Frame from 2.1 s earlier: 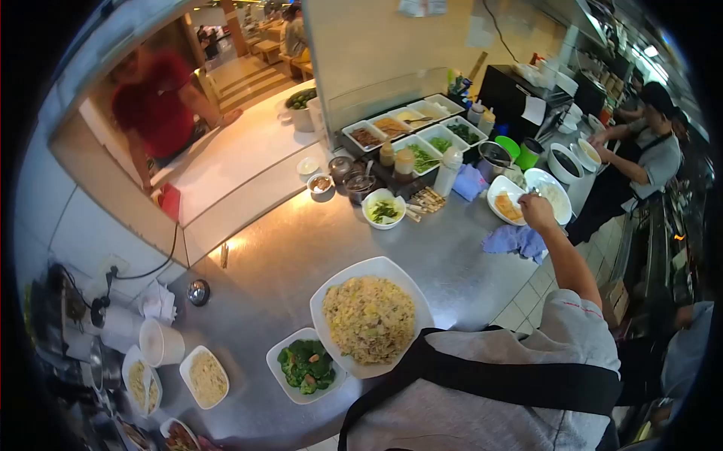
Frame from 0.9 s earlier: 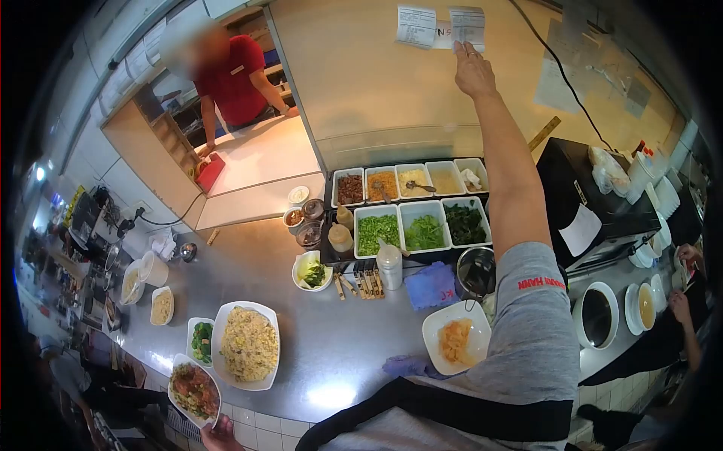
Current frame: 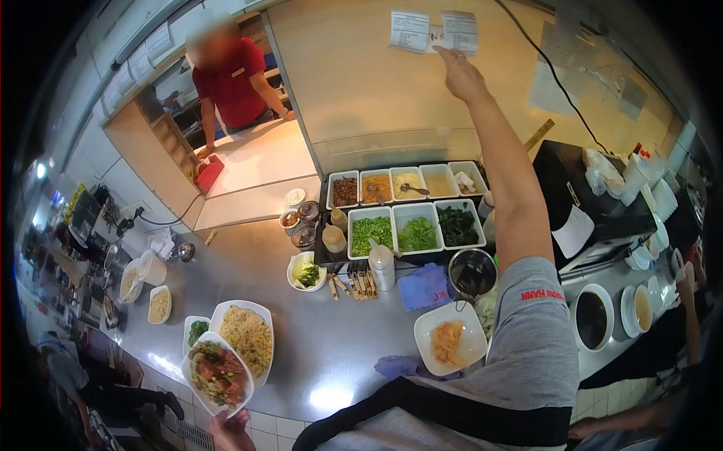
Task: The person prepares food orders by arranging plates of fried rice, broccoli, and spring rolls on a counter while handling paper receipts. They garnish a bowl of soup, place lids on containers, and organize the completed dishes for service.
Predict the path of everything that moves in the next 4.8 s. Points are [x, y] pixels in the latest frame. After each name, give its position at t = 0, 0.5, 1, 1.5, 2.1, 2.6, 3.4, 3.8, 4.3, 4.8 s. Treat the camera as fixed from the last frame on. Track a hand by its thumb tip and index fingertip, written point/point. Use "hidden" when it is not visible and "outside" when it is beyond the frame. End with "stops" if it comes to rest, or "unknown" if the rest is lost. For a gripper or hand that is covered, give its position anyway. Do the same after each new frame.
white bowl of stir-fried meat and vegetables: [218, 375] [328, 384] [331, 366] [331, 360] [330, 359] [330, 359] [330, 357] [327, 368] [249, 301] [250, 218]
wooden clothespin: hidden hidden hidden hidden hidden hidden [380, 297] [347, 329] [285, 245] [255, 196]
left hand: [220, 412]/[222, 404] [303, 412]/[307, 394] [313, 395]/[317, 384] [315, 388]/[318, 378] [302, 431]/[293, 416] [287, 418]/[279, 409] [316, 384]/[319, 373] [310, 394]/[312, 379] [226, 324]/[236, 319] [241, 233]/[246, 230]
right hand: [453, 67]/[437, 48] [487, 262]/[473, 238] [469, 393]/[462, 369] [423, 354]/[411, 332] [376, 434]/[369, 419] [379, 353]/[377, 337] [375, 306]/[385, 300] [341, 323]/[342, 316] [341, 354]/[348, 336] [341, 376]/[348, 361]

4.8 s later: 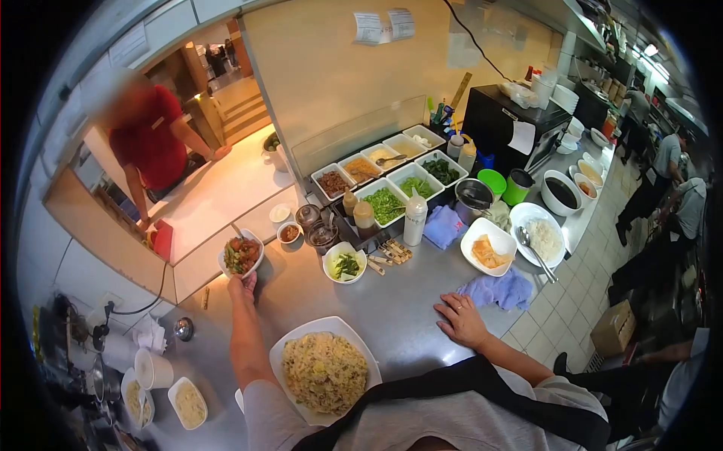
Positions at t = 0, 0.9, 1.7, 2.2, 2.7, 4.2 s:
white bowl of stir-fried meat and vegetables: [242, 255] [234, 239] stops
white bowl of broccoli: [239, 400] [239, 400] [239, 400] [229, 346] [210, 279] [211, 278]
wooden clothespin: [236, 230] [227, 217] stops
wooden clothespin: hidden [443, 305] [414, 286] [416, 290] hidden [425, 287]
left hand: [240, 273]/[244, 269] [230, 337]/[219, 330] outside [230, 367]/[224, 361] [209, 308]/[207, 307] [336, 419]/[315, 422]
right hand: [441, 325]/[439, 307] [442, 325]/[440, 308] [422, 295]/[412, 283] [421, 297]/[412, 284] [426, 301]/[418, 291] [410, 60]/[408, 42]

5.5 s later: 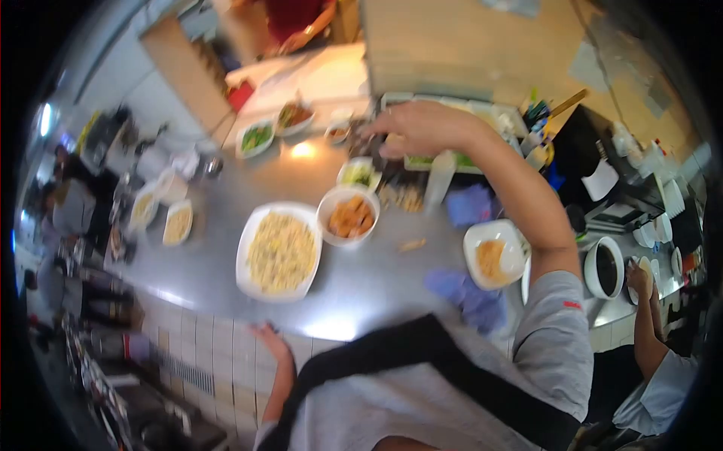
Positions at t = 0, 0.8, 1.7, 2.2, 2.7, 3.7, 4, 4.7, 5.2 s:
clear round plastic lid: hidden hidden hidden hidden hidden [274, 325] [272, 325] [272, 333] [273, 340]
stack of clear plastic lids: hidden hidden hidden hidden hidden [280, 324] [277, 325] [275, 334] [277, 341]
left hand: [262, 324]/[252, 323] [262, 406]/[265, 395] [269, 390]/[271, 386] [229, 410]/[228, 405] [229, 400]/[228, 395] [273, 328]/[278, 327] [270, 326]/[274, 326] [268, 337]/[272, 336] [267, 340]/[272, 340]
right hand: [387, 151]/[371, 135] [351, 398]/[352, 390] [299, 346]/[293, 334] [309, 301]/[314, 291] [326, 298]/[318, 289] [285, 335]/[285, 334] [281, 339]/[282, 336] [273, 340]/[276, 338] [273, 344]/[275, 342]

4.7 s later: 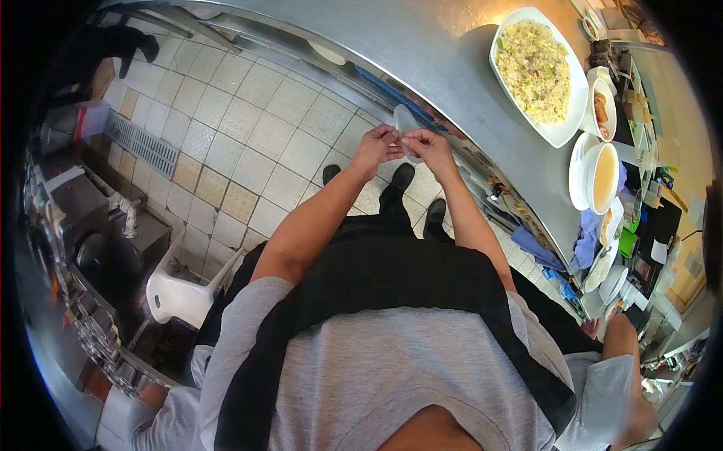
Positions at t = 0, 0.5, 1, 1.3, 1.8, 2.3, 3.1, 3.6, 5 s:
clear round plastic lid: [406, 130] [403, 140] [396, 147] [399, 154] [335, 169] [359, 177] [480, 128] [501, 112] [540, 79]
stack of clear plastic lids: [411, 134] [410, 145] [412, 142] [412, 142] [433, 122] hidden hidden hidden hidden
translucent white squeeze bottle: [634, 156] [634, 156] [634, 156] [634, 156] [634, 156] [634, 156] [634, 156] [634, 156] [681, 216]
left hand: [397, 132]/[399, 134] [393, 136]/[397, 139] [391, 137]/[393, 137] [399, 158]/[398, 149] [329, 162]/[323, 159] [329, 179]/[327, 156] [479, 125]/[445, 71] [507, 103]/[479, 57] [562, 61]/[526, 15]
right hand: [405, 141]/[405, 140] [402, 146]/[401, 143] [405, 162]/[407, 161] [410, 161]/[410, 161] [450, 140]/[448, 127] [424, 166]/[421, 151] [647, 133]/[645, 127] [649, 129]/[647, 128] [671, 197]/[673, 205]

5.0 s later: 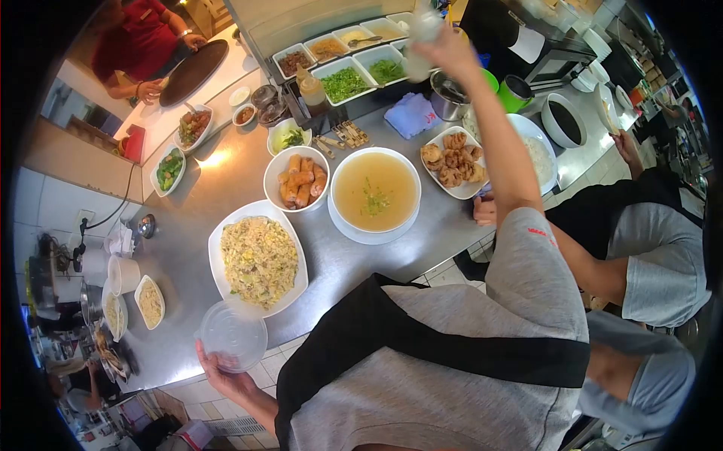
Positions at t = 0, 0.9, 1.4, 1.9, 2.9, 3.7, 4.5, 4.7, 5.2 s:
clear round plastic lid: [233, 336] [299, 284] [292, 291] [270, 309] [225, 336] [258, 273] [210, 330] [191, 280] [229, 298]
translucent white squeeze bottle: [423, 45] [405, 67] stops
white plate of fried dumplings: [455, 161] [455, 161] [455, 161] [455, 158] [262, 207] [315, 205] [191, 156] [182, 178] [224, 196]
left hand: [211, 354]/[197, 340] [256, 308]/[240, 281] [252, 305]/[241, 280] [236, 329]/[223, 309] [193, 277]/[181, 256] [272, 208]/[257, 176] [180, 290]/[179, 282] [167, 231]/[173, 227] [209, 244]/[219, 238]
right hand: [411, 49]/[433, 35] [428, 107]/[430, 104] [492, 149]/[495, 146] [479, 159]/[473, 149] [286, 190]/[279, 182] [314, 191]/[307, 187] [207, 155]/[207, 151] [197, 179]/[199, 169] [316, 188]/[316, 176]

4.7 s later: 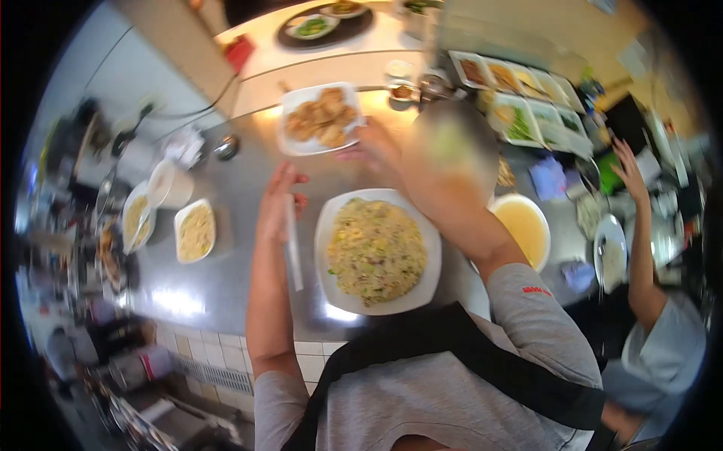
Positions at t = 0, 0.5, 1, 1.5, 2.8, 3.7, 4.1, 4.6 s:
clear round plastic lid: [294, 242] [368, 292] [478, 317] [514, 309] [476, 282] [307, 137] [315, 106] [274, 151]
white plate of fried dumplings: [321, 118] [415, 182] [546, 288] [567, 300] [548, 236] [309, 100] [316, 76] [326, 71]
blue-purple wiping cloth: [577, 275] [577, 275] [573, 262] [589, 278] [567, 251] stops
left hand: [293, 172]/[293, 169] [378, 223]/[386, 220] [525, 274]/[518, 269] [557, 281]/[552, 277] [516, 232]/[511, 233] [294, 113]/[297, 113] [305, 83]/[310, 80] [282, 113]/[288, 108]
right hand: [350, 131]/[349, 121] [517, 228]/[511, 212] [588, 259]/[587, 250] [584, 265]/[582, 259] [605, 240]/[602, 227] [460, 401]/[457, 392] [465, 393]/[473, 360] [577, 152]/[575, 135]

